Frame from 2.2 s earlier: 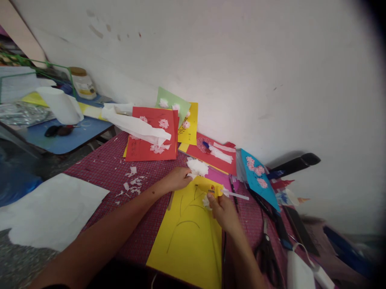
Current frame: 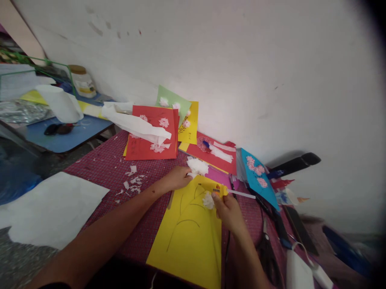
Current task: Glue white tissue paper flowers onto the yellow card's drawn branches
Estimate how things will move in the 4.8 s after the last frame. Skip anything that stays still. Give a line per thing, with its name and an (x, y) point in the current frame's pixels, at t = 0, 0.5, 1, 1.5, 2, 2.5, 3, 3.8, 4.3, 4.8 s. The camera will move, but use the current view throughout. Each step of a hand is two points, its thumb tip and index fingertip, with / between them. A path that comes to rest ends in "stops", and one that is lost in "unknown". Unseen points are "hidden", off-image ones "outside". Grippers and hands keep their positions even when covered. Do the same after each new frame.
yellow hot glue gun: (218, 189) (215, 188) (217, 188) (217, 188) (219, 189) (220, 190) (214, 189) (209, 199) (230, 195) (228, 195)
right hand: (213, 193)/(217, 210) (210, 192)/(209, 201) (213, 192)/(212, 203) (213, 193)/(213, 205) (215, 195)/(216, 206) (215, 195)/(216, 208) (210, 195)/(216, 205) (210, 205)/(213, 205) (232, 195)/(226, 201) (230, 198)/(231, 207)

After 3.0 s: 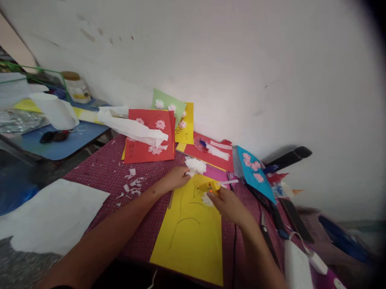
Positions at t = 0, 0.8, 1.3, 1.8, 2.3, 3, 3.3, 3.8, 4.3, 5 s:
yellow hot glue gun: (212, 186) (208, 196) (228, 191) stops
thin wooden stick: (171, 201) (171, 201) (171, 201) (171, 201) (171, 201) (174, 190) (176, 185) (218, 181) (213, 183) (219, 182)
small white tissue piece: hidden hidden hidden hidden (194, 177) (183, 156) (184, 157) (195, 173) (197, 175) (197, 181)
left hand: (189, 176)/(189, 179) (189, 175)/(188, 179) (188, 175)/(188, 178) (189, 175)/(188, 178) (192, 179)/(192, 182) (184, 158)/(185, 160) (185, 159)/(186, 158) (197, 173)/(196, 174) (199, 176)/(198, 177) (199, 182)/(200, 184)
right hand: (209, 192)/(214, 202) (209, 202)/(212, 202) (230, 191)/(225, 198) (228, 194)/(230, 203) (216, 192)/(213, 194) (171, 192)/(173, 186) (178, 196)/(176, 194) (219, 184)/(212, 188) (212, 185)/(206, 183) (217, 181)/(211, 183)

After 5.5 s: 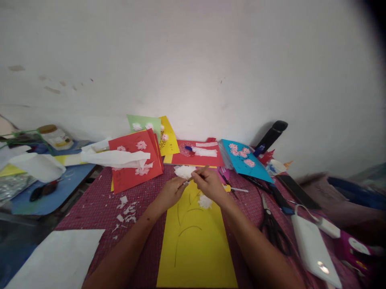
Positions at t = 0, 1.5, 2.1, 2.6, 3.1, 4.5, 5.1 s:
thin wooden stick: (196, 174) (191, 175) (192, 173) (192, 174) (193, 174) (196, 174) (201, 166)
left hand: (187, 184)/(190, 185) (187, 186)/(190, 188) (187, 186)/(189, 190) (185, 186)/(187, 188) (185, 185)/(186, 189) (185, 186)/(186, 190) (175, 176)/(177, 174)
right hand: (193, 174)/(193, 179) (190, 177)/(192, 181) (190, 177)/(190, 181) (191, 178)/(190, 181) (192, 178)/(191, 180) (195, 175)/(194, 177) (203, 167)/(203, 171)

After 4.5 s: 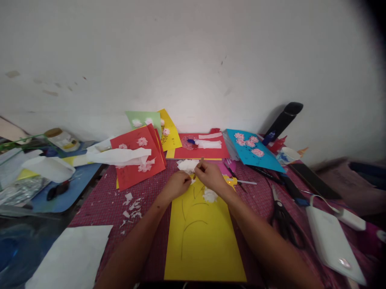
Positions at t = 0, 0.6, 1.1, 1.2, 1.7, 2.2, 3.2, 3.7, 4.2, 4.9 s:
thin wooden stick: (198, 168) (204, 159) (201, 160) (201, 160) (197, 165) (197, 165) stops
small white tissue piece: hidden hidden hidden hidden (184, 170) (185, 170) (193, 175) (196, 177) stops
left hand: (189, 180)/(190, 185) (178, 171)/(180, 169) (179, 168)/(181, 169) (178, 167)/(180, 168) (184, 168)/(181, 168) (185, 170)/(184, 167) (190, 176)/(193, 174) (193, 178)/(197, 176) (195, 176)/(198, 177) (190, 182)/(197, 178)
right hand: (198, 169)/(197, 172) (206, 160)/(205, 164) (204, 161)/(204, 165) (204, 161)/(204, 165) (198, 162)/(199, 164) (198, 163)/(197, 166) (198, 163)/(199, 168) (199, 167)/(199, 171) (199, 169)/(199, 173) (197, 170)/(198, 174)

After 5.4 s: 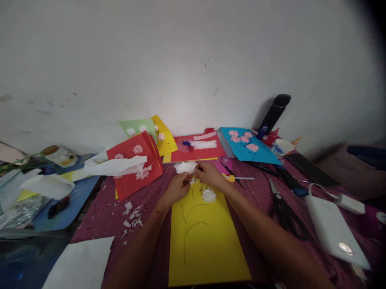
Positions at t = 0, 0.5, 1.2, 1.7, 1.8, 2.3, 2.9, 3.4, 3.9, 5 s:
thin wooden stick: (197, 168) (196, 168) (193, 168) (198, 160) (201, 160) (199, 161) (193, 165) (193, 164) (200, 160) (202, 167)
small white tissue piece: hidden hidden hidden hidden hidden hidden (181, 168) (183, 168) (188, 169) (198, 180)
left hand: (187, 185)/(193, 180) (187, 184)/(193, 180) (190, 183)/(192, 185) (179, 172)/(182, 173) (177, 171)/(179, 170) (179, 171)/(182, 172) (180, 166)/(179, 167) (182, 167)/(182, 167) (187, 171)/(184, 169) (196, 184)/(197, 185)
right hand: (196, 170)/(197, 174) (194, 172)/(194, 175) (192, 175)/(193, 177) (199, 162)/(202, 166) (200, 161)/(203, 165) (200, 161)/(203, 165) (195, 162)/(193, 163) (194, 163)/(193, 165) (196, 159)/(196, 166) (197, 173)/(199, 178)

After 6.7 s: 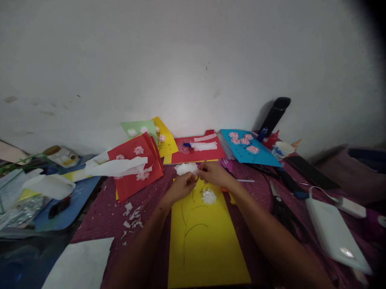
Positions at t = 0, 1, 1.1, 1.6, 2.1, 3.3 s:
left hand: (193, 184)/(195, 183) (179, 173)/(181, 175) (178, 173)/(180, 175) (179, 173)/(179, 175) (181, 169)/(179, 171) (188, 173)/(184, 168)
right hand: (199, 173)/(200, 177) (202, 164)/(204, 169) (202, 164)/(204, 169) (201, 165)/(202, 171) (200, 165)/(200, 168) (197, 163)/(197, 167)

